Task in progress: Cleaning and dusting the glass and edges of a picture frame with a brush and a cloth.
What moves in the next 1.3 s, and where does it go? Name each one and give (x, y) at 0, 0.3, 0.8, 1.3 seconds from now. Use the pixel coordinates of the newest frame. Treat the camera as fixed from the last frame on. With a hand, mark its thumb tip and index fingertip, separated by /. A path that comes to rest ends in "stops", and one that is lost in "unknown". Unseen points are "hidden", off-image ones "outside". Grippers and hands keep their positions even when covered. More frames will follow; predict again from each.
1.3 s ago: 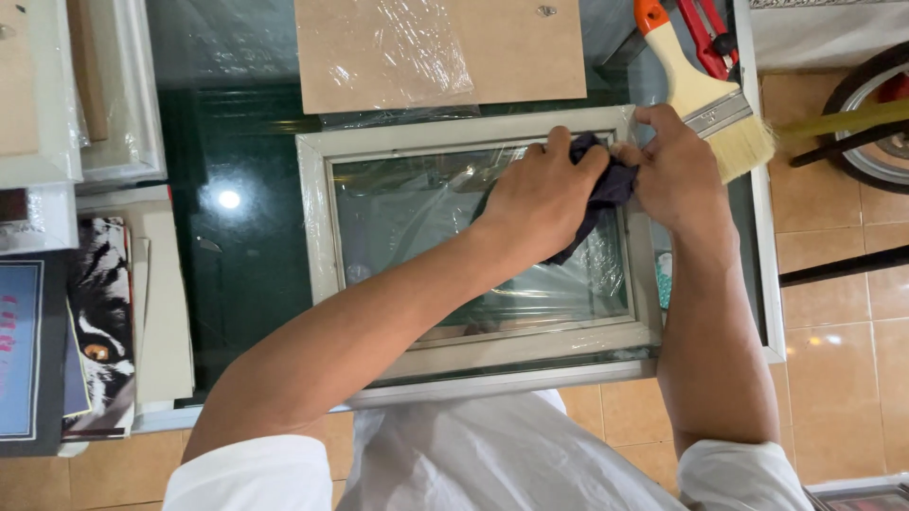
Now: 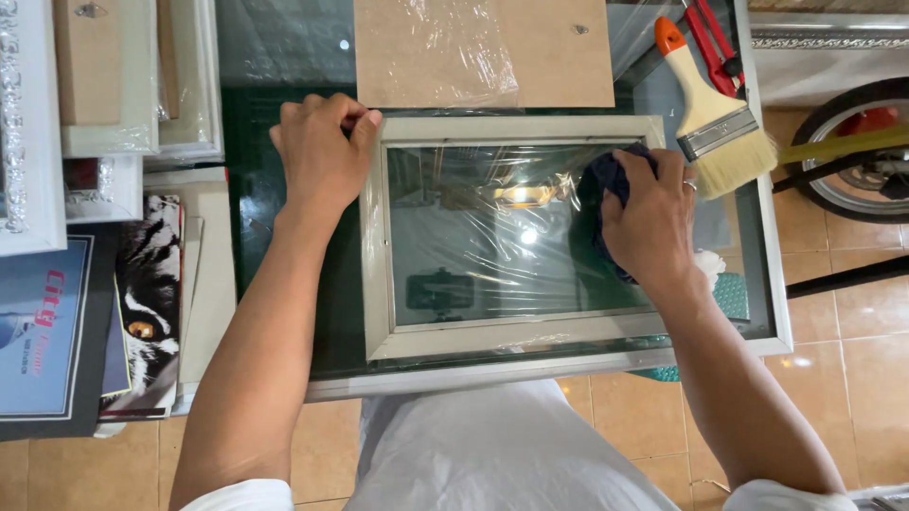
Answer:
dark navy cloth: (619, 199) (468, 216) (609, 189) (436, 198)
right hand: (606, 201)/(618, 157) (423, 232)/(424, 173) (597, 191)/(616, 149) (419, 214)/(409, 175)

